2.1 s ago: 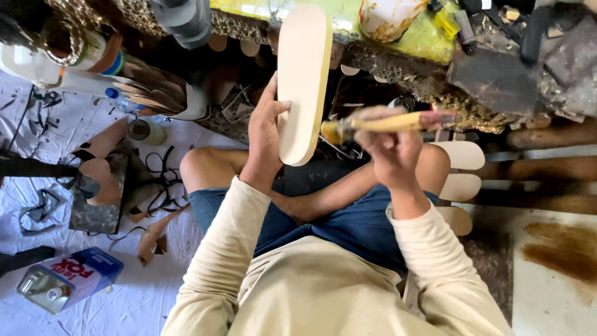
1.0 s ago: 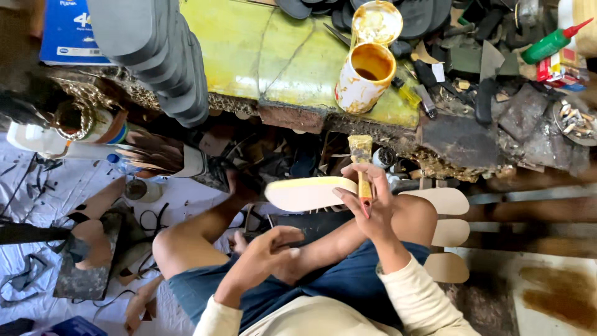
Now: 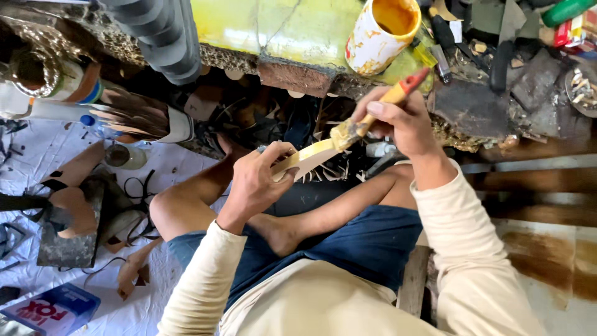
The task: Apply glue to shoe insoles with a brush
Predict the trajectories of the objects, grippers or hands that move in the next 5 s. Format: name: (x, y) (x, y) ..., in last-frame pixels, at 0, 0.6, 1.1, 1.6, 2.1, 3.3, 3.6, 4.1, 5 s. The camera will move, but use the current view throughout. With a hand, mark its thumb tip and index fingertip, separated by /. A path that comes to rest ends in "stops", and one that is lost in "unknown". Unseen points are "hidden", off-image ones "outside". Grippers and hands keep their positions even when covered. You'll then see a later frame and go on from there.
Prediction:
beige insole: (310, 159) (305, 169) (309, 145) (282, 143) (279, 138) (291, 141) (298, 142) (301, 142) (308, 138)
glue brush with red-tipped handle: (378, 108) (380, 107) (353, 155) (450, 93) outside (349, 149) (358, 184) (378, 85) (393, 76)
left hand: (291, 170)/(293, 153) (296, 160)/(290, 141) (294, 134)/(283, 119) (275, 171)/(267, 161) (269, 159)/(279, 150) (276, 159)/(286, 149) (282, 160)/(292, 150) (285, 163)/(297, 150) (292, 155)/(301, 146)
right hand: (370, 106)/(353, 111) (380, 98)/(358, 103) (341, 172)/(352, 141) (432, 94)/(437, 77) outside (335, 160)/(329, 153) (338, 190)/(334, 177) (366, 90)/(359, 80) (379, 80)/(378, 73)

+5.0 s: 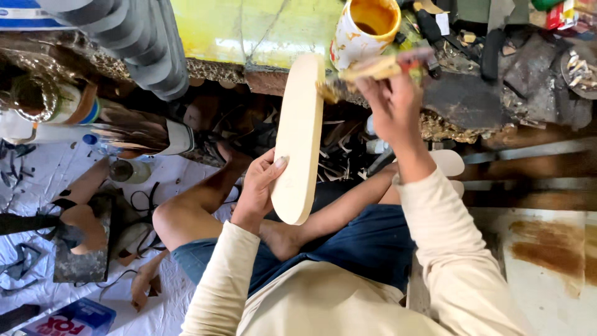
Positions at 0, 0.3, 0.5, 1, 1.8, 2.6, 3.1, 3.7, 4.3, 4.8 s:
beige insole: (299, 140) (282, 146) (276, 120) (279, 101) (287, 123) (308, 168) (299, 166) (298, 166) (276, 137) (271, 141)
glue brush with red-tipped handle: (375, 73) (372, 86) (352, 159) (380, 174) (393, 133) (413, 127) (372, 157) (361, 100) (383, 155) (347, 173)
left hand: (285, 158)/(294, 148) (273, 172)/(280, 156) (272, 145)/(275, 137) (274, 117)/(275, 116) (304, 139)/(295, 129) (308, 173)/(302, 154) (295, 163)/(286, 147) (294, 161)/(284, 145) (253, 128)/(247, 126) (251, 125)/(243, 124)
right hand: (361, 77)/(361, 71) (357, 87)/(357, 72) (339, 161)/(342, 153) (366, 177)/(375, 164) (384, 142)/(391, 124) (416, 126)/(410, 119) (378, 150)/(369, 151) (357, 93)/(345, 102) (386, 148)/(372, 148) (346, 157)/(338, 164)

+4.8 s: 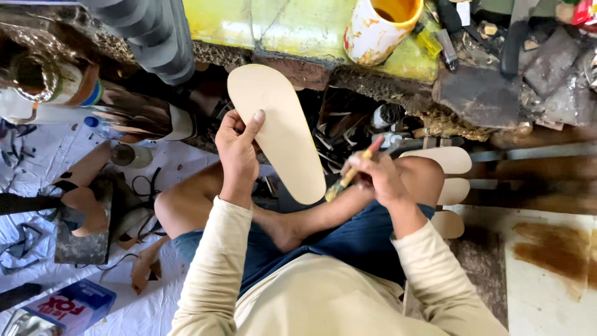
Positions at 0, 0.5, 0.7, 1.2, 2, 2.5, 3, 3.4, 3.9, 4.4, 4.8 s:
beige insole: (277, 133) (290, 142) (294, 145) (560, 207) (462, 263) (439, 256) (439, 256) (439, 256) hidden hidden hidden
glue brush with red-tipped handle: (354, 168) (380, 62) (392, 14) stops
left hand: (257, 115)/(249, 114) (274, 122)/(262, 121) (279, 125)/(266, 123) (342, 151)/(333, 130) (275, 191)/(274, 182) (269, 185)/(276, 174) (274, 154)/(298, 140) (208, 161)/(237, 141) (136, 70)/(158, 61) (178, 96)/(177, 79) (190, 114)/(180, 96)

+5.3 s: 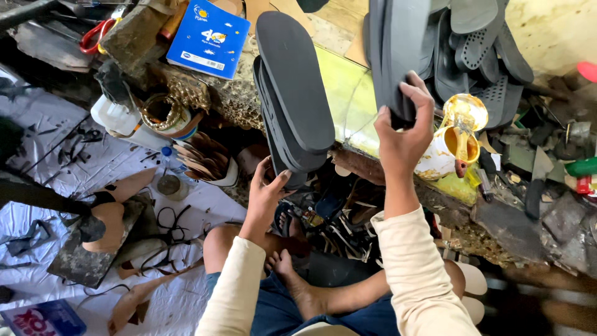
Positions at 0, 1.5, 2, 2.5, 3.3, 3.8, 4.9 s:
bunch of dark gray soles: (399, 51) (367, 105) stops
bunch of dark gray soles: (295, 82) (305, 90) (305, 102) (398, 77) (350, 90) (413, 84) (385, 98)
bunch of dark gray soles: (287, 154) (287, 154) (287, 154) (287, 154) (287, 154) (287, 154) (316, 130)
small bunch of dark gray soles: (291, 177) (291, 177) (291, 177) (291, 177) (291, 177) (291, 177) (292, 141)
left hand: (290, 169)/(276, 153) (297, 172)/(279, 153) (299, 172)/(282, 155) (295, 172)/(283, 156) (300, 174)/(284, 156) (298, 175)/(284, 158) (291, 172)/(290, 157)
right hand: (379, 110)/(397, 87) (300, 145)/(322, 101) (308, 158)/(320, 128) (372, 117)/(390, 96) (345, 131)/(365, 101) (379, 113)/(405, 93) (300, 181)/(320, 148)

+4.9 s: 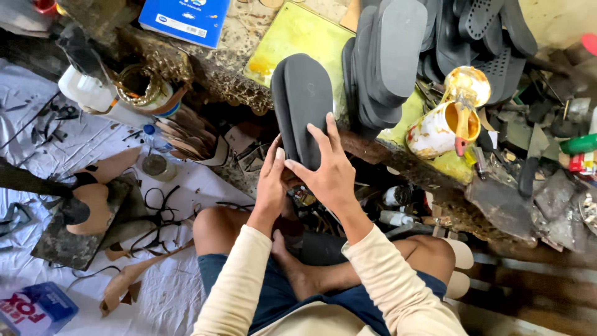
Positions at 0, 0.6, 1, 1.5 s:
bunch of dark gray soles: (308, 105) (440, 56) (411, 62) (411, 62)
small bunch of dark gray soles: (282, 117) (296, 121) (308, 126) (323, 175)
left hand: (282, 151)/(280, 135) (296, 158)/(282, 138) (306, 175)/(283, 145) (316, 201)/(303, 174)
right hand: (291, 161)/(312, 125) (393, 86)/(428, 59) (342, 150)/(356, 125) (320, 212)/(331, 178)

